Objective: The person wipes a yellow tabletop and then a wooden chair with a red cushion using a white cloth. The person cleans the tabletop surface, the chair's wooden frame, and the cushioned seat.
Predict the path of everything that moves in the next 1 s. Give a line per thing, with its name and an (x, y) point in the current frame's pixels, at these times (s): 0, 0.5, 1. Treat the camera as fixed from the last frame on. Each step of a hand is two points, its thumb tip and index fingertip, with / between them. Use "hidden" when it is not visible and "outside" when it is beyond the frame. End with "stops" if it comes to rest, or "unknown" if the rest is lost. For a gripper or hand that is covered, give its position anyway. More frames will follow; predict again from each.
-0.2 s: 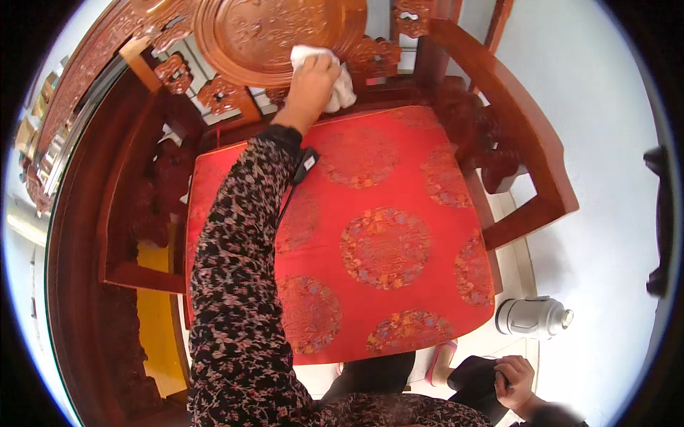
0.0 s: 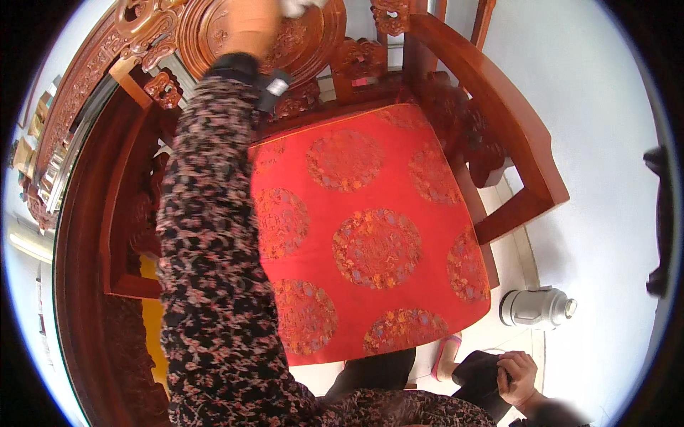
white cloth: (295, 6) (296, 115) (332, 106)
left hand: outside (313, 107)/(310, 104) (321, 107)/(319, 106)

